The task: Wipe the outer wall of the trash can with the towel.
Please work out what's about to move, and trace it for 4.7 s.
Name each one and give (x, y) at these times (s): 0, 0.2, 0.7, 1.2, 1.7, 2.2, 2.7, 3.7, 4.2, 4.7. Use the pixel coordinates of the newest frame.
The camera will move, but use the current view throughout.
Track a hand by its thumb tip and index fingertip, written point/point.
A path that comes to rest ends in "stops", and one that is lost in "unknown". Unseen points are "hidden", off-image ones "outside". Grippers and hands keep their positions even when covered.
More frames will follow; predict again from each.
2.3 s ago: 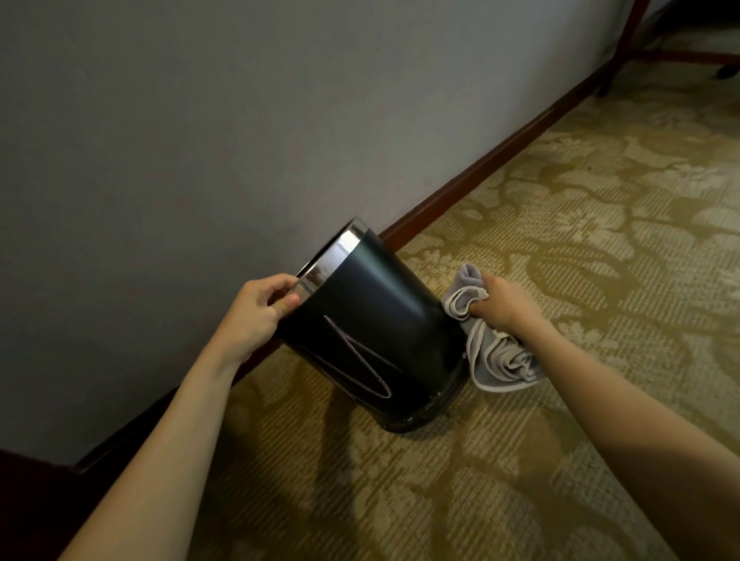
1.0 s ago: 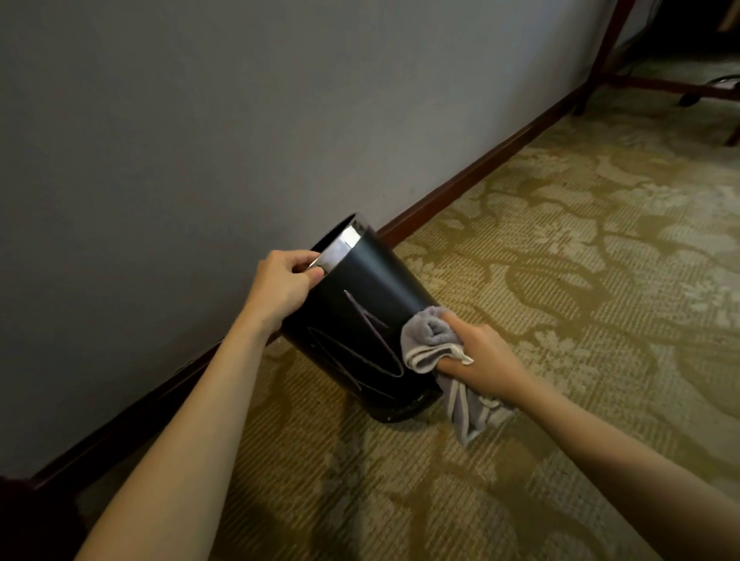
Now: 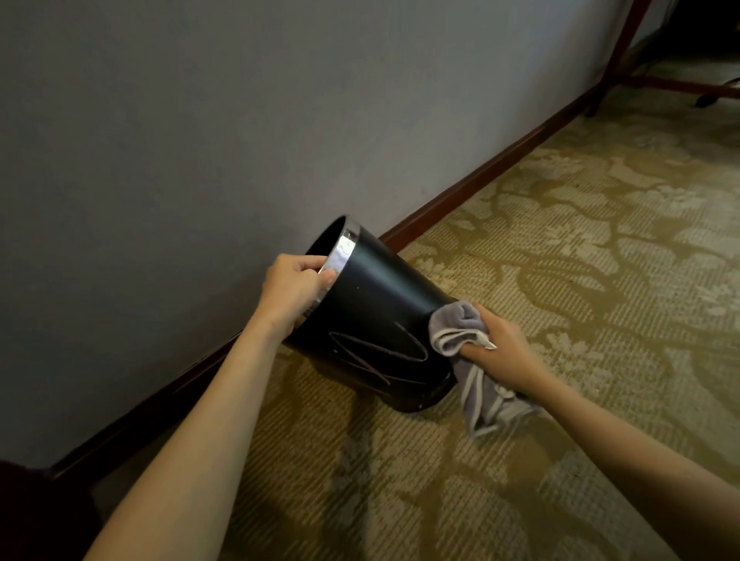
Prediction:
black trash can with chrome rim: (372, 317) (376, 316) (378, 314) (382, 312) (371, 315) (375, 309) (381, 310) (383, 311) (388, 308) (381, 315)
gray towel with white trim: (472, 361) (463, 352) (437, 347) (438, 339) (455, 385) (367, 343) (451, 386) (470, 406) (404, 368) (475, 342)
left hand: (336, 270)/(350, 262) (347, 270)/(363, 264) (383, 269)/(396, 259) (369, 270)/(389, 266) (328, 269)/(343, 257) (338, 277)/(350, 272) (355, 267)/(367, 262) (369, 266)/(381, 259) (368, 266)/(381, 261) (354, 273)/(369, 267)
right hand: (458, 344)/(455, 323) (452, 336)/(458, 320) (433, 358)/(429, 334) (430, 343)/(428, 319) (450, 387)/(440, 359) (356, 353)/(353, 319) (451, 412)/(433, 380) (456, 425)/(439, 394) (403, 388)/(392, 361) (471, 338)/(476, 317)

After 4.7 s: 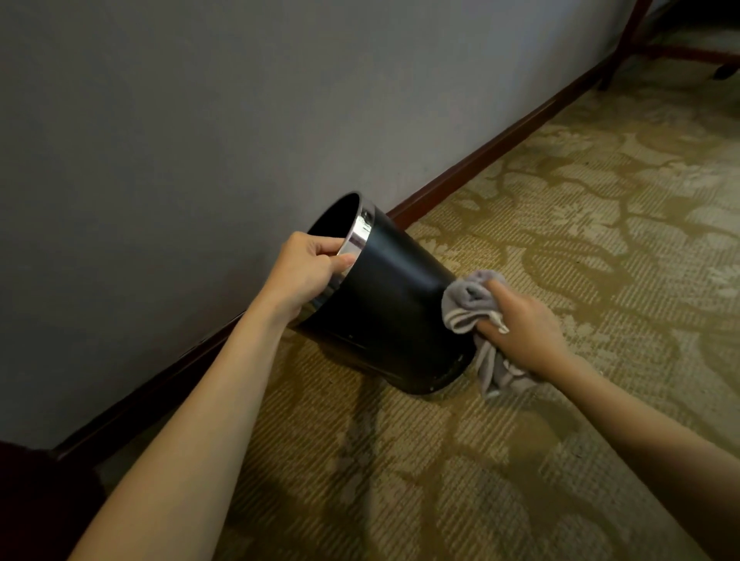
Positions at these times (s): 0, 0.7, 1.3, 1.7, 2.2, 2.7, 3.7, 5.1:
black trash can with chrome rim: (382, 296) (393, 288) (389, 286) (395, 325) (381, 311) (380, 312) stops
gray towel with white trim: (479, 324) (479, 332) (487, 329) (498, 339) (466, 301) (431, 262) (416, 272) (415, 274)
left hand: (354, 253)/(369, 246) (361, 290)/(363, 249) (310, 297)/(334, 299) (363, 266)/(368, 282) (335, 251)/(341, 262) (330, 252)/(341, 260) (331, 251)/(339, 253) (340, 254)/(341, 262)
right hand: (475, 320)/(481, 299) (473, 312)/(480, 283) (479, 306)/(489, 285) (489, 316)/(493, 295) (462, 291)/(461, 291) (432, 254)/(428, 237) (438, 272)/(396, 252) (423, 290)/(392, 260)

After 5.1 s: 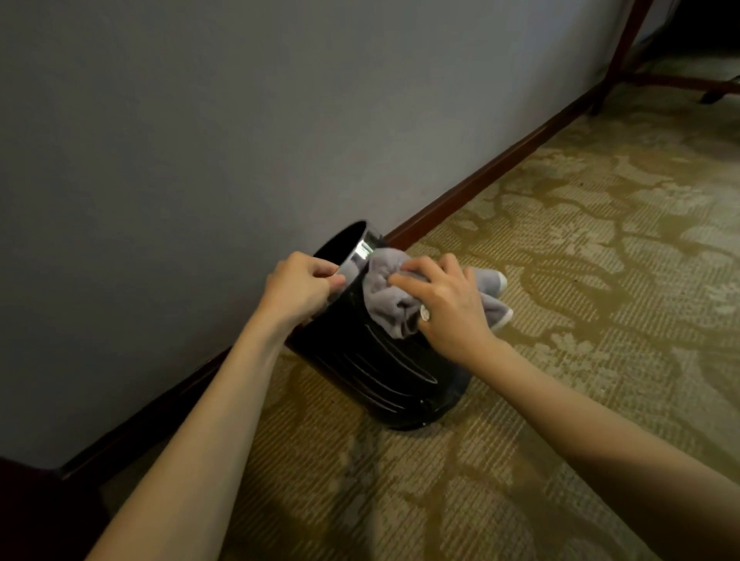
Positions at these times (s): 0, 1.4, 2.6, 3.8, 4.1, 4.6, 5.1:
black trash can with chrome rim: (376, 329) (373, 327) (375, 326) (373, 309) (372, 310) (356, 334) (363, 333)
gray towel with white trim: (414, 295) (449, 342) (468, 389) (457, 360) (461, 358) (466, 350) (498, 355)
left hand: (343, 276)/(343, 283) (364, 269)/(363, 282) (339, 267)/(345, 281) (306, 304)/(311, 293) (293, 308)/(299, 316) (306, 283)/(302, 298) (315, 281)/(316, 295)
right hand: (422, 310)/(392, 282) (457, 362)/(431, 334) (454, 414)/(438, 391) (460, 386)/(432, 359) (465, 387)/(437, 357) (481, 344)/(452, 329) (489, 344)/(457, 330)

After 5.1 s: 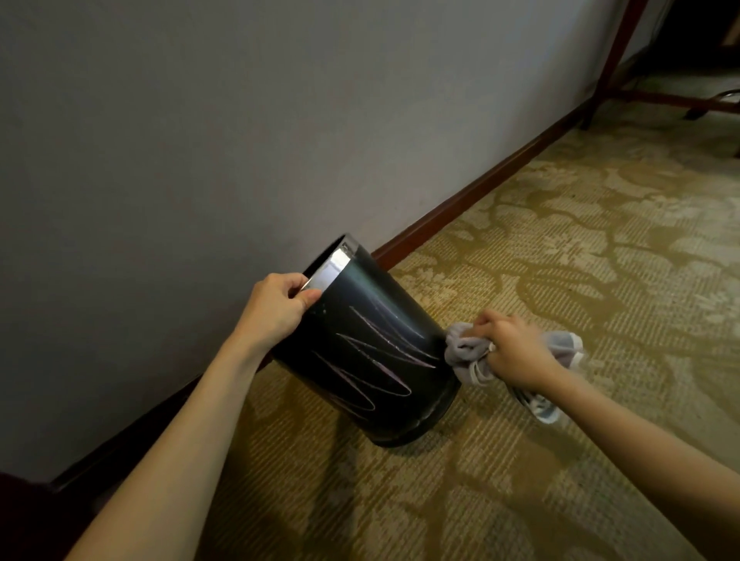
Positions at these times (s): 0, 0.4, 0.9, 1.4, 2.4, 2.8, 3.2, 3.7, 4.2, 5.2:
black trash can with chrome rim: (364, 341) (381, 343) (374, 344) (343, 342) (358, 339) (372, 339) (373, 337) (374, 338) (367, 337) (362, 332)
gray towel with white trim: (497, 363) (430, 300) (429, 328) (457, 371) (477, 377) (414, 333) (468, 385) (422, 376) (480, 380) (426, 364)
left hand: (317, 289)/(317, 303) (358, 286)/(352, 302) (337, 289)/(332, 307) (289, 293)/(288, 306) (319, 284)/(318, 298) (373, 284)/(356, 302) (348, 277)/(344, 295) (357, 281)/(357, 298) (335, 284)/(332, 299) (333, 274)/(333, 292)
right hand: (488, 352)/(456, 339) (450, 293)/(424, 281) (444, 316)/(423, 307) (439, 365)/(421, 361) (446, 374)/(431, 369) (419, 327)/(386, 308) (455, 391)/(432, 378) (420, 374)/(389, 364) (479, 368)/(464, 360) (424, 355)/(406, 338)

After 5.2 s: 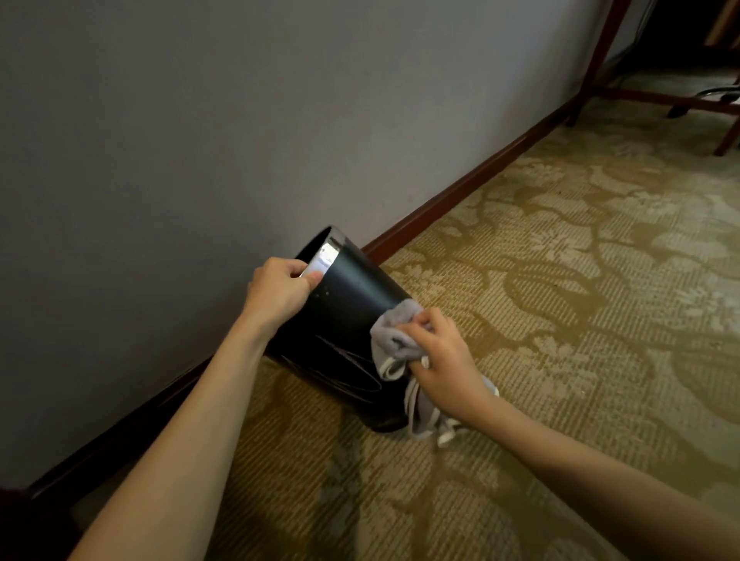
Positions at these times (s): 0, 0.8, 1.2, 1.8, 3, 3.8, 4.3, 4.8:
black trash can with chrome rim: (347, 330) (367, 319) (376, 322) (346, 346) (351, 351) (360, 349) (349, 346) (359, 342)
gray towel with white trim: (412, 361) (447, 341) (459, 339) (461, 379) (418, 319) (431, 330) (463, 398) (411, 313)
left hand: (317, 271)/(317, 289) (306, 308)/(317, 301) (320, 303)/(326, 308) (288, 285)/(294, 293) (305, 289)/(314, 295) (321, 285)/(329, 292) (309, 275)/(317, 281) (335, 272)/(341, 273)
right hand: (410, 352)/(391, 336) (449, 326)/(446, 318) (463, 324)/(456, 314) (453, 360)/(449, 344) (418, 308)/(417, 311) (428, 313)/(428, 314) (446, 378)/(444, 373) (412, 303)/(407, 293)

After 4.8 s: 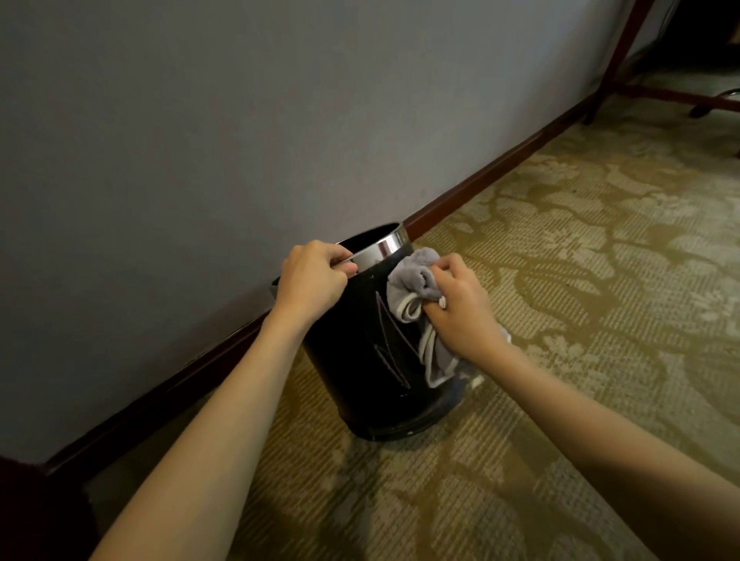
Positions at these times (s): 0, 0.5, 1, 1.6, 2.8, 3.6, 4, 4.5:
black trash can with chrome rim: (372, 333) (354, 329) (376, 332) (363, 325) (370, 328) (375, 331) (366, 321) (356, 330)
gray towel with white trim: (425, 305) (454, 373) (421, 300) (426, 338) (407, 327) (421, 295) (383, 356) (423, 328)
left hand: (350, 262)/(356, 264) (314, 262)/(318, 261) (369, 268)/(370, 271) (348, 260)/(349, 258) (371, 263)/(370, 271) (371, 270)/(368, 277) (364, 268)/(362, 278) (328, 273)/(336, 267)
right hand: (427, 296)/(422, 285) (445, 361)/(443, 356) (423, 292)/(417, 280) (422, 335)/(418, 325) (410, 340)/(394, 324) (422, 297)/(409, 276) (347, 374)/(349, 377) (416, 336)/(406, 312)

